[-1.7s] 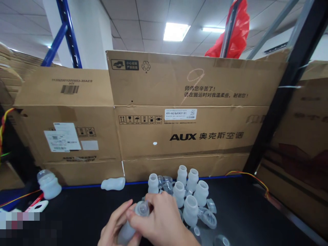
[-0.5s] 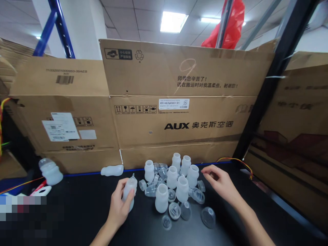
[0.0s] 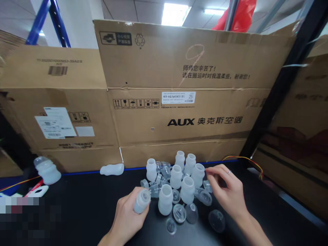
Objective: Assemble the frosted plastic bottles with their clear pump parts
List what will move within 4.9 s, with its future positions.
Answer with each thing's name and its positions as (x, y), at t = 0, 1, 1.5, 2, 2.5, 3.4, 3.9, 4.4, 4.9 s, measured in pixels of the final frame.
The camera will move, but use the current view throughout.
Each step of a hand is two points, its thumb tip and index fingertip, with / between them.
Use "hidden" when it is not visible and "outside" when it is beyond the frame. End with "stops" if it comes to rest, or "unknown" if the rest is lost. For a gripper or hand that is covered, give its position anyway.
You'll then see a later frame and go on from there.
frosted bottle with clear nipple top: (141, 202) hidden hidden (151, 230) outside (151, 234) (111, 180) (102, 178) (103, 181)
clear dome cap: (154, 191) hidden hidden (170, 220) (162, 245) (163, 230) (109, 171) (99, 170) (100, 171)

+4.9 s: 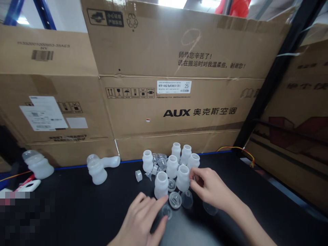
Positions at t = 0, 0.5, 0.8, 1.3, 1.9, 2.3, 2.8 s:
clear silicone nipple: (167, 212) (167, 212) (167, 211) (162, 213) (160, 211) (156, 211) (161, 205)
clear screw collar: (175, 200) (175, 200) (175, 200) (175, 200) (172, 201) (166, 215) (160, 217)
left hand: (161, 213)/(167, 197) (162, 211)/(167, 201) (163, 212)/(169, 211) (156, 206)/(159, 212) (154, 202)/(153, 211) (150, 200)/(147, 217) (156, 205)/(154, 218)
right hand: (193, 181)/(193, 185) (180, 197)/(176, 197) (182, 193)/(181, 199) (187, 174)/(201, 187) (173, 210)/(176, 214) (170, 225)/(166, 225) (161, 230)/(158, 194)

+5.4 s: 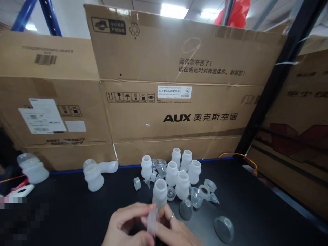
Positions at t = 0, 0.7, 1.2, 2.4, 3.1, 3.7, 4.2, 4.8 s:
frosted plastic bottle: (160, 193) (160, 193) (160, 193) (164, 215) (166, 218) (165, 218) (163, 224) (169, 225)
clear silicone nipple: (148, 221) (146, 209) (139, 194) (141, 201) (140, 205) (142, 210) (140, 217) (141, 218)
clear screw collar: (153, 221) (151, 214) (143, 198) (147, 204) (149, 206) (149, 212) (148, 220) (150, 223)
left hand: (155, 240)/(153, 209) (150, 225)/(148, 204) (141, 205)/(136, 191) (148, 211)/(143, 199) (150, 217)/(143, 201) (154, 214)/(153, 220) (154, 217)/(149, 235) (157, 245)/(157, 214)
right hand: (148, 231)/(150, 225) (156, 236)/(154, 207) (162, 212)/(169, 183) (159, 223)/(161, 204) (161, 225)/(161, 206) (165, 230)/(156, 228) (166, 236)/(159, 238) (158, 245)/(161, 215)

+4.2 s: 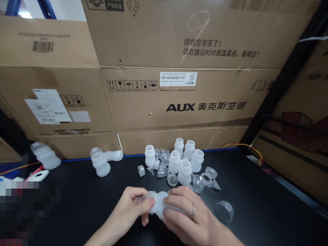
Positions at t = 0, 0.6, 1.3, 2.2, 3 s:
frosted plastic bottle: (165, 206) (171, 206) (172, 200) (169, 225) (167, 199)
clear silicone nipple: (143, 200) (145, 200) (148, 187) (145, 206) (147, 189)
clear screw collar: (152, 202) (153, 204) (154, 190) (151, 213) (154, 191)
left hand: (156, 199)/(153, 215) (160, 222)/(159, 197) (147, 188)/(152, 179) (148, 220)/(153, 192) (157, 195)/(160, 194)
right hand: (169, 216)/(162, 217) (161, 223)/(163, 197) (166, 206)/(167, 192) (165, 198)/(153, 213) (156, 210)/(164, 186)

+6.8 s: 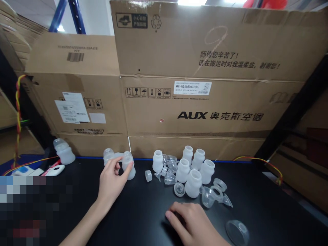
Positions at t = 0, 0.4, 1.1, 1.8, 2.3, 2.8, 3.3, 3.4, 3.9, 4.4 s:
frosted plastic bottle: (129, 168) (122, 166) (117, 165) stops
clear silicone nipple: (127, 156) (120, 156) (115, 155) stops
clear screw collar: (128, 161) (121, 160) (116, 159) stops
clear dome cap: (127, 156) (120, 155) (115, 154) stops
clear silicone nipple: (158, 176) (158, 176) (158, 176) (150, 178) (147, 175) (152, 190) (158, 189) (157, 187) (159, 190) hidden
clear screw collar: (164, 172) (164, 172) (164, 172) (161, 174) (159, 176) (157, 194) (164, 189) (164, 190) (162, 190) (166, 188)
left hand: (131, 163)/(125, 159) (127, 160)/(115, 159) (150, 183)/(153, 174) (148, 181)/(151, 178) (145, 177)/(146, 174) (153, 193)/(154, 186) (157, 191)/(155, 183) (157, 189)/(154, 182) (152, 203)/(157, 175) unknown
right hand: (168, 212)/(170, 224) (169, 212)/(170, 222) (170, 211)/(166, 209) (163, 191)/(158, 176) (162, 181)/(157, 174) (160, 204)/(163, 179) (164, 201)/(169, 178) (165, 201)/(169, 179) (163, 201)/(167, 178) (167, 189)/(172, 172)

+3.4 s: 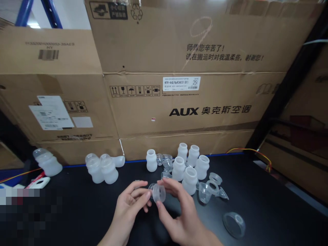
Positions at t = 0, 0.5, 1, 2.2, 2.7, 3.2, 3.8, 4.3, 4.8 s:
clear silicone nipple: (153, 190) (154, 193) hidden (152, 205) (154, 212) (154, 214) (152, 208) (157, 204) (145, 194)
clear screw collar: (159, 193) (157, 193) (161, 190) (153, 206) (151, 215) (148, 219) (149, 217) (156, 207) (145, 205)
left hand: (151, 193)/(149, 185) (147, 208)/(151, 178) unknown
right hand: (161, 204)/(163, 181) (158, 204)/(162, 179) (162, 192)/(167, 173) (153, 210)/(155, 188) (152, 232)/(153, 187) outside/(149, 192) (144, 236)/(149, 192) (146, 215)/(156, 182) (152, 210)/(151, 204)

